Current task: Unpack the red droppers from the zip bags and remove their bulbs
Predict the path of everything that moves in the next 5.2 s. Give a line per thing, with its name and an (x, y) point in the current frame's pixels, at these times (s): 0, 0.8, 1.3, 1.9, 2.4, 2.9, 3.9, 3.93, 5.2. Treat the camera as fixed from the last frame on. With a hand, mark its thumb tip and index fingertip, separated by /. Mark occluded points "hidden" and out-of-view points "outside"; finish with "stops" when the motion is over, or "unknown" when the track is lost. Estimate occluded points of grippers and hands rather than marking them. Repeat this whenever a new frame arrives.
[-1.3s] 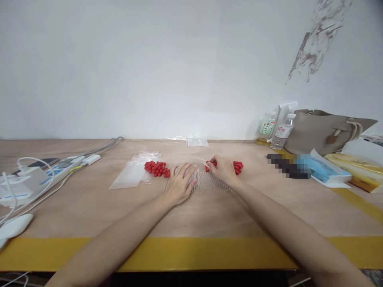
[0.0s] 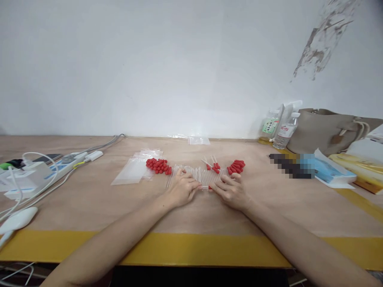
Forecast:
glass dropper with red bulb: (208, 188) (232, 164) hidden hidden hidden hidden hidden hidden hidden
glass dropper with red bulb: (214, 167) (214, 167) (214, 167) (215, 165) (209, 179) (206, 185) (243, 157) (242, 158) hidden
left hand: (201, 186)/(197, 191) (200, 176)/(204, 177) (209, 186)/(208, 185) (206, 189)/(208, 179) (202, 177)/(206, 175) (202, 181)/(202, 184) (201, 171)/(206, 169) (202, 171)/(208, 169) (201, 193)/(199, 173)
right hand: (214, 188)/(209, 188) (236, 166)/(235, 167) (231, 164)/(230, 166) (212, 167)/(218, 171) (212, 177)/(215, 180) (208, 185)/(210, 186) (244, 159)/(244, 155) (245, 160)/(244, 155) (215, 161)/(216, 164)

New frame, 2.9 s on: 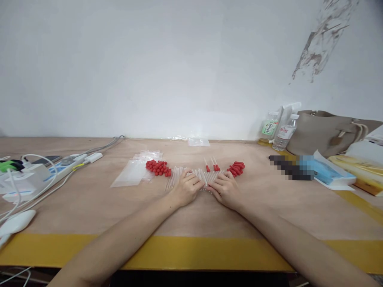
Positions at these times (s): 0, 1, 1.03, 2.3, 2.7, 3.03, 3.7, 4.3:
glass dropper with red bulb: (206, 187) (243, 158) (242, 159) hidden hidden hidden hidden hidden
glass dropper with red bulb: (208, 167) (208, 167) (208, 167) (208, 167) (207, 161) (207, 156) (203, 188) (207, 190)
left hand: (202, 184)/(202, 186) (200, 173)/(206, 171) (202, 173)/(207, 171) (201, 195)/(199, 175) (192, 190)/(184, 180) (193, 188)/(185, 177) (200, 187)/(201, 188) (201, 189)/(198, 193)
right hand: (208, 187)/(210, 188) (244, 161)/(243, 156) (244, 162)/(244, 156) (214, 163)/(216, 166) (207, 169)/(211, 167) (209, 158)/(212, 161) (206, 190)/(206, 189) (211, 192)/(211, 193)

